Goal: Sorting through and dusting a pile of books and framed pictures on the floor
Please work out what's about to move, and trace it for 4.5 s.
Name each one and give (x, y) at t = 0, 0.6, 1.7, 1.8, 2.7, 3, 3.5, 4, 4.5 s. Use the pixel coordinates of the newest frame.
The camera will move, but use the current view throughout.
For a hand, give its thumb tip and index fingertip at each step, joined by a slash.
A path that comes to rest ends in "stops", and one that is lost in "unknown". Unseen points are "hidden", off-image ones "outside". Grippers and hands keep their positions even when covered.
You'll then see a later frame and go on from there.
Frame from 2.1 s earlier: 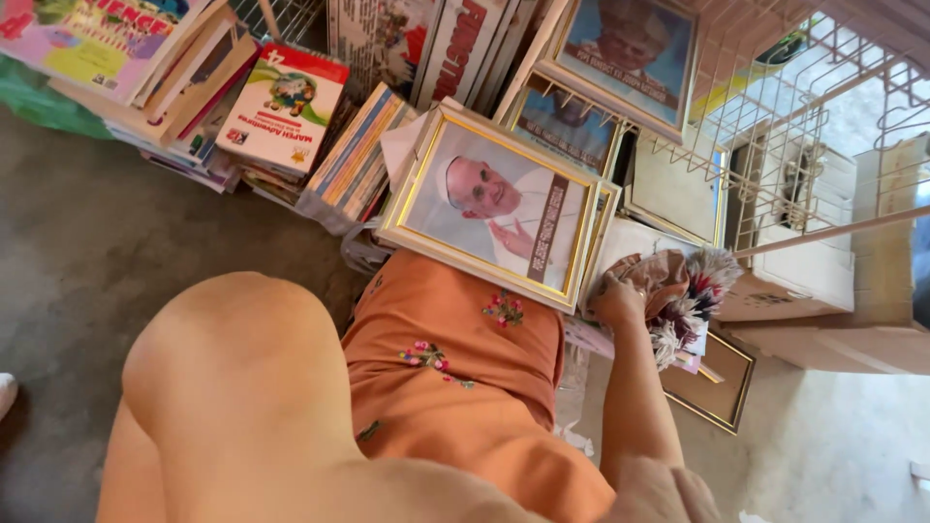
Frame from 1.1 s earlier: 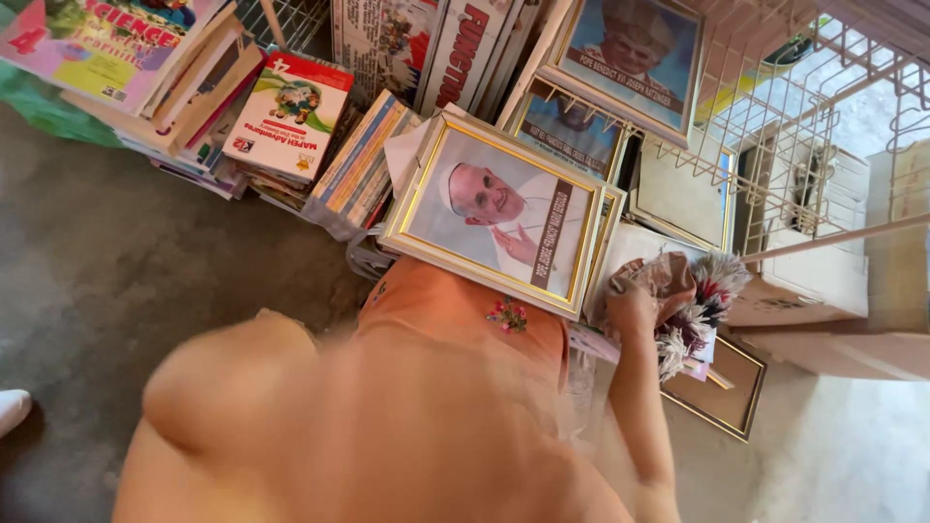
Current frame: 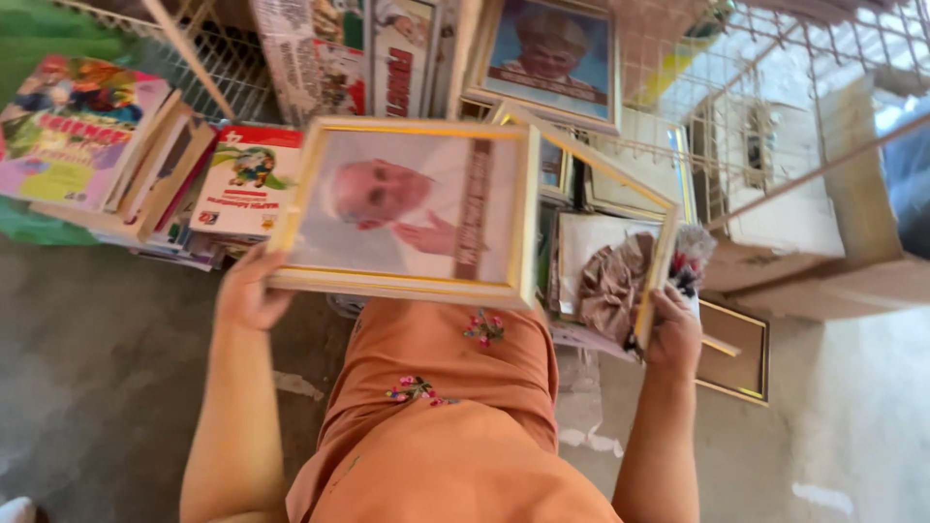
gold-framed portrait of pope in white: (407, 211) (443, 235) (465, 242) (472, 241) (497, 236) (492, 238) (509, 231) stops
broken gold frame piece: (661, 215) (862, 403) (754, 380) stops
brown cloth rag: (613, 283) (613, 283) (613, 283) (623, 288) (446, 242) (471, 247) (549, 255) (485, 259) (585, 305)
left hand: (283, 256)/(281, 241) (337, 264)/(337, 249) (371, 266)/(365, 256) (381, 265)/(375, 257) (411, 250)/(411, 245) (404, 255)/(401, 248) (439, 265)/(425, 245) (441, 280)/(419, 254) (436, 274)/(413, 253)
right hand: (658, 293)/(662, 284) (824, 513)/(817, 505) (684, 297)/(708, 281) (654, 305)/(659, 280) (451, 263)/(453, 254) (468, 283)/(457, 271) (554, 259)/(553, 247) (478, 309)/(470, 294) (575, 336)/(572, 321)

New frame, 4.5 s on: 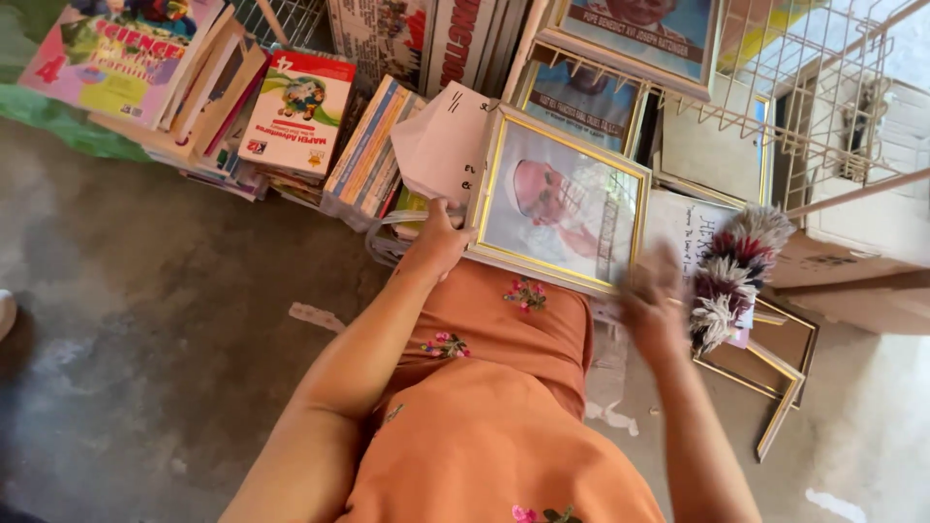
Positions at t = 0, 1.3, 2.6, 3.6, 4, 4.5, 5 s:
gold-framed portrait of pope in white: (559, 200) (561, 205) (557, 216) (542, 201) (548, 217) stops
brown cloth rag: (650, 288) (507, 185) (499, 142) (628, 219) (649, 342) (512, 249) (588, 250)
left hand: (480, 234)/(458, 209) (458, 223)/(452, 196) (470, 211)/(449, 209) stops
right hand: (620, 314)/(619, 298) (477, 210)/(470, 195) (470, 159)/(469, 133) (610, 219)/(629, 202) (635, 321)/(639, 328) (498, 285)/(487, 276) (591, 254)/(590, 244)

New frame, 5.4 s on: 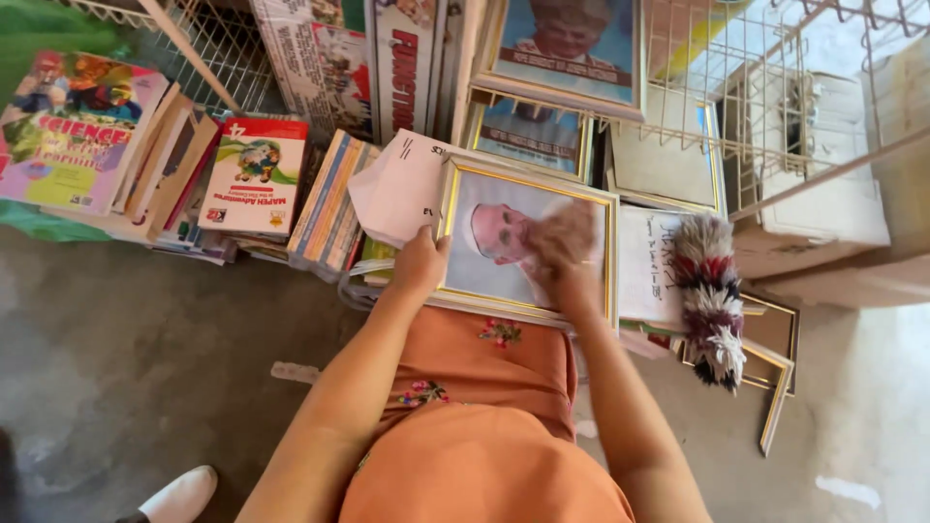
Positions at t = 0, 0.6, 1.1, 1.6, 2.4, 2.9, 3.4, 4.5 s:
gold-framed portrait of pope in white: (523, 241) (528, 241) (527, 241) (529, 247) (533, 244) (534, 248) (531, 247) (534, 258)
brown cloth rag: (564, 237) (514, 186) (604, 240) (625, 201) (667, 354) (476, 270) (628, 304) (476, 166)
right hand: (533, 264)/(537, 235) (499, 218)/(490, 200) (581, 255)/(597, 232) (621, 191)/(626, 190) (639, 375)/(648, 361) (471, 324)/(467, 303) (605, 309)/(609, 306) (474, 178)/(468, 164)

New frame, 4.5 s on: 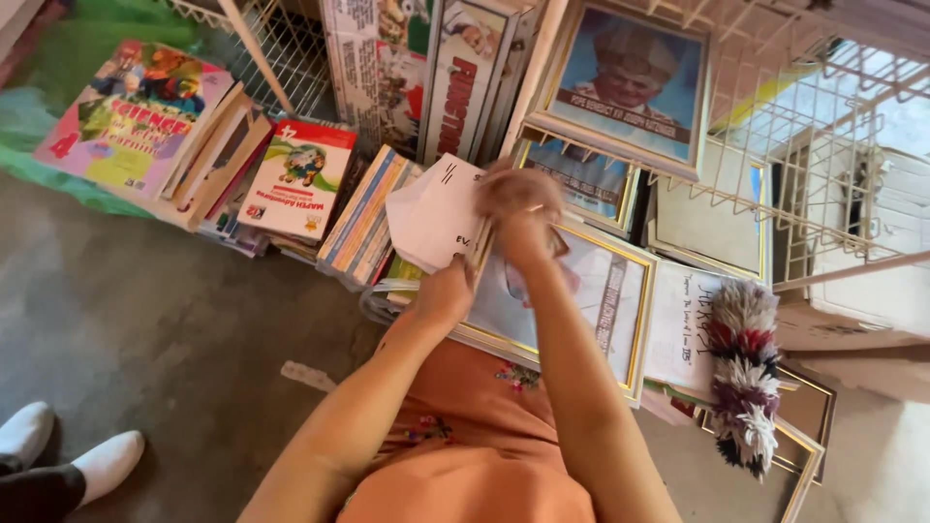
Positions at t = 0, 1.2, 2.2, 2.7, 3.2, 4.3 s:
gold-framed portrait of pope in white: (564, 298) (558, 293) (608, 287) (568, 273) (548, 275) (654, 46)
brown cloth rag: (516, 196) (656, 430) (590, 269) (672, 317) (680, 349) (686, 327)
left hand: (469, 267)/(461, 263) (475, 266)/(465, 260) (544, 292)/(528, 244) (485, 291)/(482, 253) (452, 292)/(450, 246) (495, 250)/(501, 238)
right hand: (513, 208)/(509, 193) (655, 425)/(645, 417) (586, 292)/(579, 274) (659, 301)/(648, 272) (679, 335)/(680, 314) (676, 91)/(667, 90)

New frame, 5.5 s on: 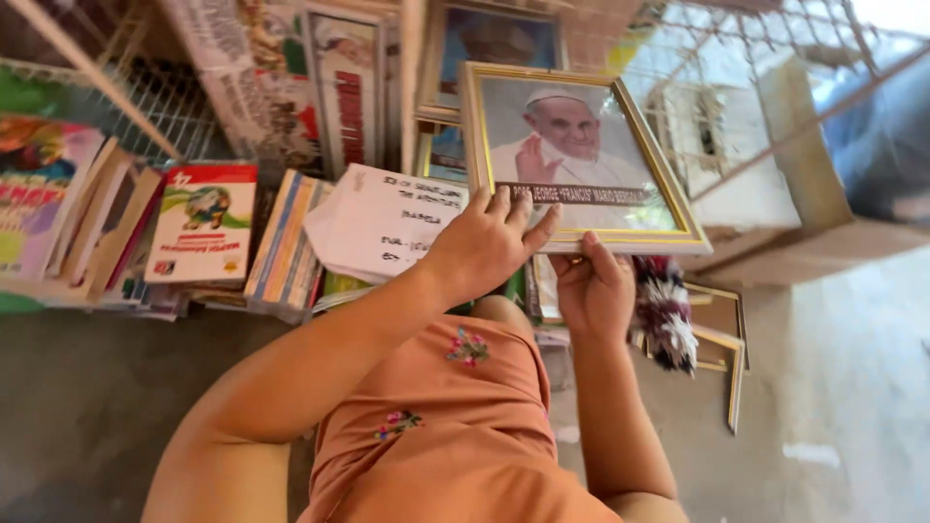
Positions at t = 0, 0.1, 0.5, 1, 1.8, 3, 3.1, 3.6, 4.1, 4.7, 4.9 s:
gold-framed portrait of pope in white: (574, 153) (600, 167) (790, 224) (628, 274) (623, 278) (733, 347) (689, 331) (538, 147) (507, 42) (493, 55) (493, 55)
gray, maroon and white yarn duster: (664, 312) (664, 312) (656, 282) (578, 267) (684, 326) (635, 275) stops
stack of gold-framed blue portraits: (442, 151) (442, 151) (442, 151) (442, 151) (442, 151) (442, 151) (442, 151) (442, 151) (442, 151) (442, 151) (473, 132)
left hand: (523, 231)/(555, 203) (540, 239)/(575, 208) (595, 297)/(610, 260) (564, 294)/(555, 279) (559, 301)/(550, 283) (576, 364)/(599, 340) (561, 360)/(580, 342) (473, 216)/(489, 200) (457, 105)/(472, 78) (434, 222)/(430, 195) (428, 226)/(419, 193)
right hand: (596, 241)/(595, 241) (611, 258)/(609, 241) (660, 344)/(662, 314) (590, 345)/(596, 325) (646, 341)/(655, 333) (779, 360)/(795, 333) (792, 395)/(883, 395) (649, 234)/(661, 193) (589, 105)/(606, 81) (543, 188)/(542, 192) (531, 186)/(536, 190)

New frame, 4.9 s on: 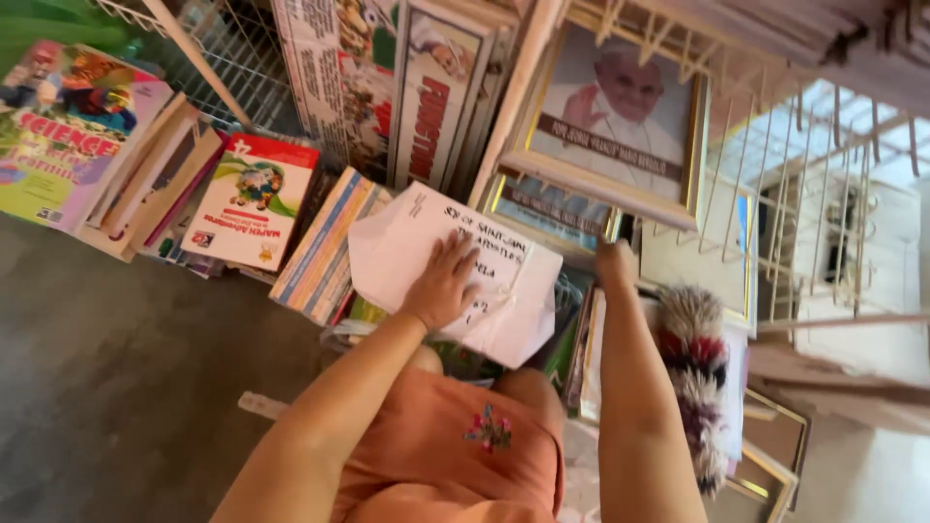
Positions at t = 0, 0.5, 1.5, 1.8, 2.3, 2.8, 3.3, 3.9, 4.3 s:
stack of gold-framed blue portraits: (557, 211) (545, 219) (583, 234) (601, 237) (643, 265) (644, 322) (657, 364) (589, 361) (555, 347)
left hand: (478, 285)/(476, 248) (474, 288)/(471, 250) (467, 287)/(462, 251) (470, 285)/(464, 249) (472, 284)/(466, 250) (453, 274)/(452, 258) (509, 306)/(526, 321) (447, 341)/(433, 326) (492, 364)/(440, 321)
right hand: (603, 246)/(608, 249) (579, 223)/(590, 239) (653, 240)/(651, 241) (676, 256)/(673, 256) (687, 318)/(688, 319) (669, 393)/(668, 388) (689, 428)/(686, 416) (581, 437)/(594, 429) (582, 442)/(622, 418)

